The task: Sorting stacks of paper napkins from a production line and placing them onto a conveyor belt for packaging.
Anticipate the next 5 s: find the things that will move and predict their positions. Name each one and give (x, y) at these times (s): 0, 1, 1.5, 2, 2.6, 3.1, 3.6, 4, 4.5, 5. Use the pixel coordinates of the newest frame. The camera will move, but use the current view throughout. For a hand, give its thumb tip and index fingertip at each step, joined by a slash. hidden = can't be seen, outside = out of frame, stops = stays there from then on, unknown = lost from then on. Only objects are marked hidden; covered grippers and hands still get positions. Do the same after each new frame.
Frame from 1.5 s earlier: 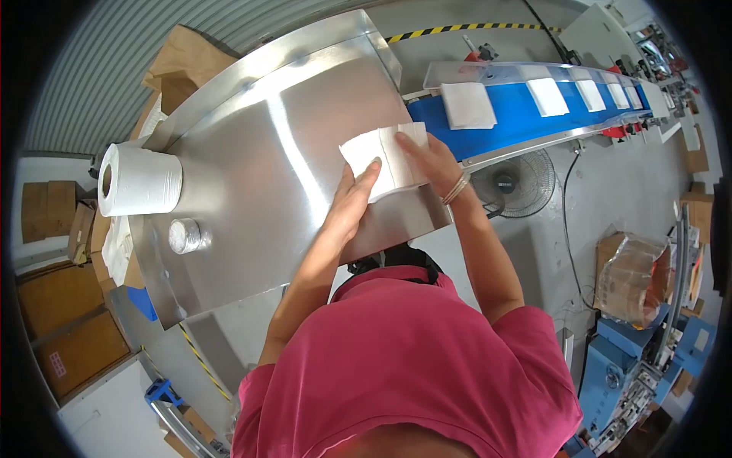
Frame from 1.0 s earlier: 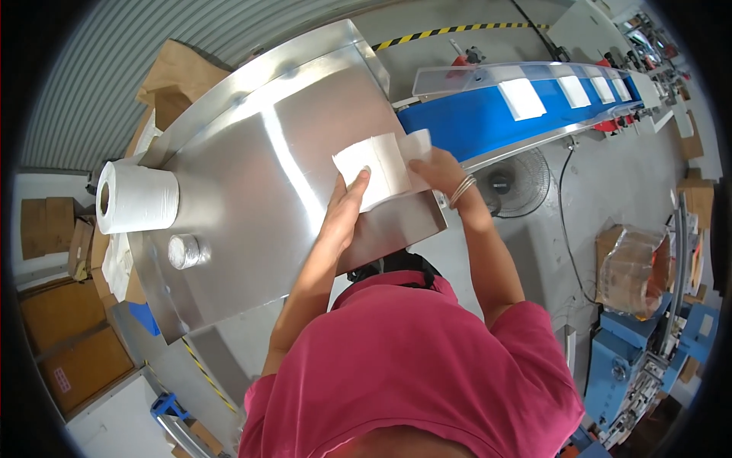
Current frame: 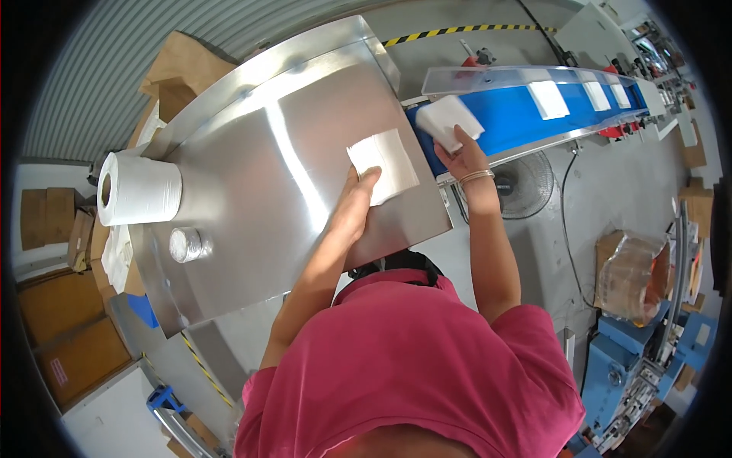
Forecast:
silver cylindrical weight: (188, 244) (188, 244) (188, 244) (188, 244) (188, 244) (188, 244) (188, 244) (188, 244) (188, 224) (202, 207)
small white napkin stack: (448, 121) (617, 99) (617, 99) hidden hidden hidden hidden hidden hidden hidden
small white napkin stack: (399, 159) (585, 100) (585, 100) hidden hidden hidden hidden hidden hidden hidden
small white napkin stack: hidden (472, 113) (508, 107) hidden hidden hidden hidden hidden hidden hidden
white napkin bundle: (375, 165) (379, 175) (398, 155) hidden hidden hidden hidden hidden hidden hidden
left hand: (376, 166)/(368, 160) (377, 188)/(374, 163) (404, 178)/(407, 151) (370, 200)/(364, 192) (264, 322)/(252, 319) (256, 364)/(251, 362) (215, 361)/(210, 357) (200, 325)/(194, 314) (190, 316)/(186, 306) (201, 312)/(198, 301)
right hand: (450, 127)/(439, 132) (486, 117)/(478, 114) (415, 153)/(408, 144) (542, 162)/(539, 148) (199, 234)/(186, 218) (183, 334)/(173, 330) (188, 323)/(183, 315) (175, 320)/(172, 311) (195, 225)/(186, 204) (216, 217)/(206, 189)

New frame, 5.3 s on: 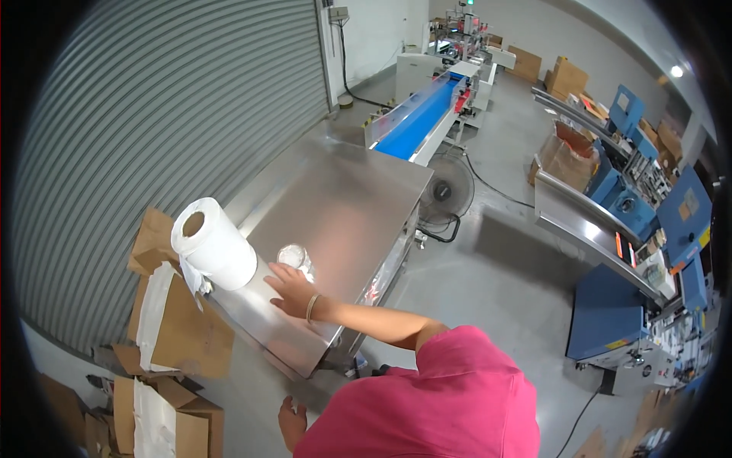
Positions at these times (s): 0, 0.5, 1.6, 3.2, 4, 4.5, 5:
left hand: (301, 404)/(288, 399) (301, 440)/(291, 437) outside unknown
right hand: (273, 303)/(265, 279) (266, 424)/(251, 418) outside unknown

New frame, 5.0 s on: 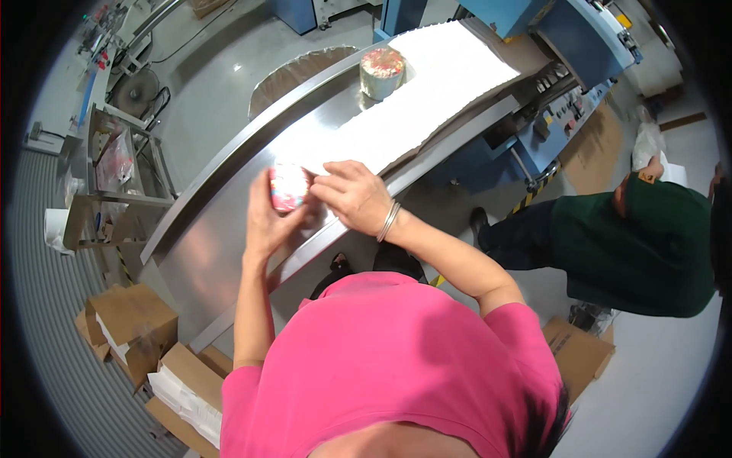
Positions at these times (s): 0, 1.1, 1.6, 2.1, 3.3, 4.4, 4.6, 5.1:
long row of folded white napkins: (406, 118) (422, 119) (429, 113) (416, 112) (411, 114) (299, 181) (298, 174) (325, 150)
red cylindrical weight: (289, 188) (255, 155) (255, 155) (255, 155) (255, 155) (255, 155) (255, 155) (230, 163)
left hand: (303, 208)/(269, 168) (305, 198)/(295, 191) (307, 179)/(287, 177) (300, 173)/(302, 176) (299, 173)/(294, 178) (228, 263)/(225, 260) (232, 257)/(228, 255) (225, 261)/(224, 259)
right hand: (330, 199)/(317, 188) (494, 99)/(502, 92) (496, 93)/(506, 79) (502, 84)/(505, 85) (475, 91)/(474, 79) (357, 135)/(355, 115) (369, 121)/(388, 99) (236, 186)/(233, 132)

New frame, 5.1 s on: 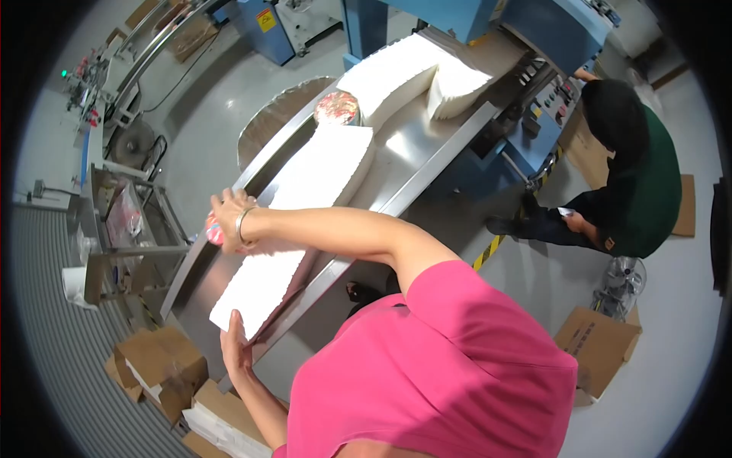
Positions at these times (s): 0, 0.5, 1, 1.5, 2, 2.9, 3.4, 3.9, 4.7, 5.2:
long row of folded white napkins: (300, 206) (296, 222) (290, 226) (294, 224) (297, 229) (278, 272) (263, 285) (189, 328) (131, 255) (117, 189)
red cylindrical weight: (220, 227) (403, 115) (413, 118) (417, 105) (427, 105) (427, 105) (427, 105) (427, 105) (427, 105) hidden
left hand: (232, 313)/(233, 309) (229, 315)/(231, 309) (228, 316)/(231, 311) (227, 315)/(232, 309) (233, 321)/(234, 315) (235, 319)/(241, 308) (236, 325)/(233, 310) (177, 363)/(173, 351) (115, 279)/(118, 263) (99, 213)/(103, 201)
right hand: (229, 248)/(217, 198) (393, 133)/(416, 96) (401, 126)/(433, 102) (403, 122)/(435, 88) (368, 118)/(375, 102) (334, 212)/(341, 201) (316, 235)/(317, 218) (216, 295)/(216, 261) (146, 255)/(154, 236) (138, 169)/(150, 153)

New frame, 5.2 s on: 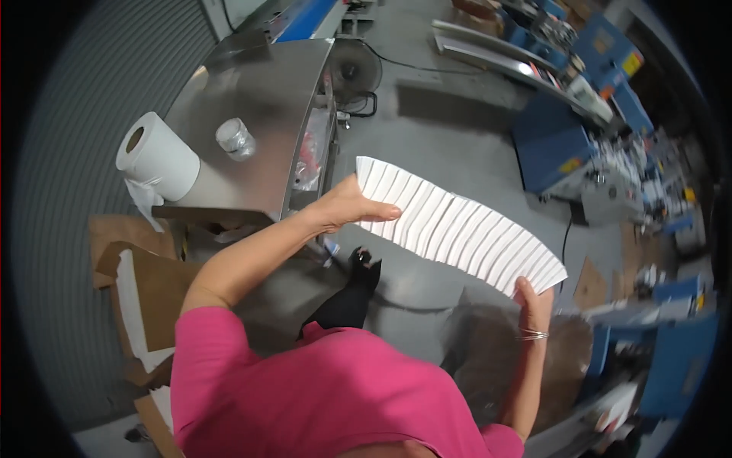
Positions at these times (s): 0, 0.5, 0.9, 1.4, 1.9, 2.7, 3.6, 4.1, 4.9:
long row of folded white napkins: (457, 229) (389, 89) (324, 71) (273, 101) (266, 91) (273, 82) (267, 90) (282, 79) (285, 97)
left hand: (398, 212)/(403, 187) (342, 99)/(330, 92) (301, 93)/(288, 102) (271, 110)/(279, 139) (307, 67)/(316, 72) (314, 40)/(313, 43) (227, 131)/(227, 154) (260, 104)/(249, 135) (261, 112)/(250, 142)
right hand: (521, 278)/(529, 265) (443, 90)/(444, 86) (355, 49)/(349, 49) (250, 74)/(255, 80) (216, 109)/(200, 119) (262, 45)/(259, 46) (283, 53)/(286, 61) (295, 49)/(298, 55) (295, 40)/(297, 51)

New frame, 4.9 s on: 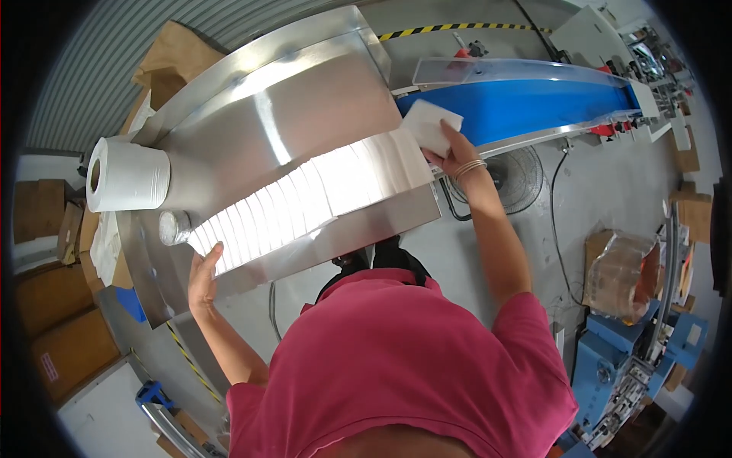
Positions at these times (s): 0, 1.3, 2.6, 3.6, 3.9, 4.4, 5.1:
small white napkin stack: (432, 126) (567, 92) (567, 92) hidden hidden hidden hidden
small white napkin stack: hidden (412, 141) (606, 98) (606, 98) (606, 98) (606, 98) hidden
small white napkin stack: hidden hidden (414, 150) (473, 100) stops
small white napkin stack: hidden hidden hidden hidden (409, 140) (424, 127) (510, 96)
left hand: (218, 246)/(211, 234) (210, 245)/(212, 238) (225, 237)/(224, 230) (237, 228)/(235, 221) stops
right hand: (438, 119)/(428, 129) (407, 156)/(413, 158) (403, 162)/(408, 163) (412, 131)/(400, 141) (400, 128)/(389, 141) (423, 124)/(410, 134) (390, 134)/(384, 141)

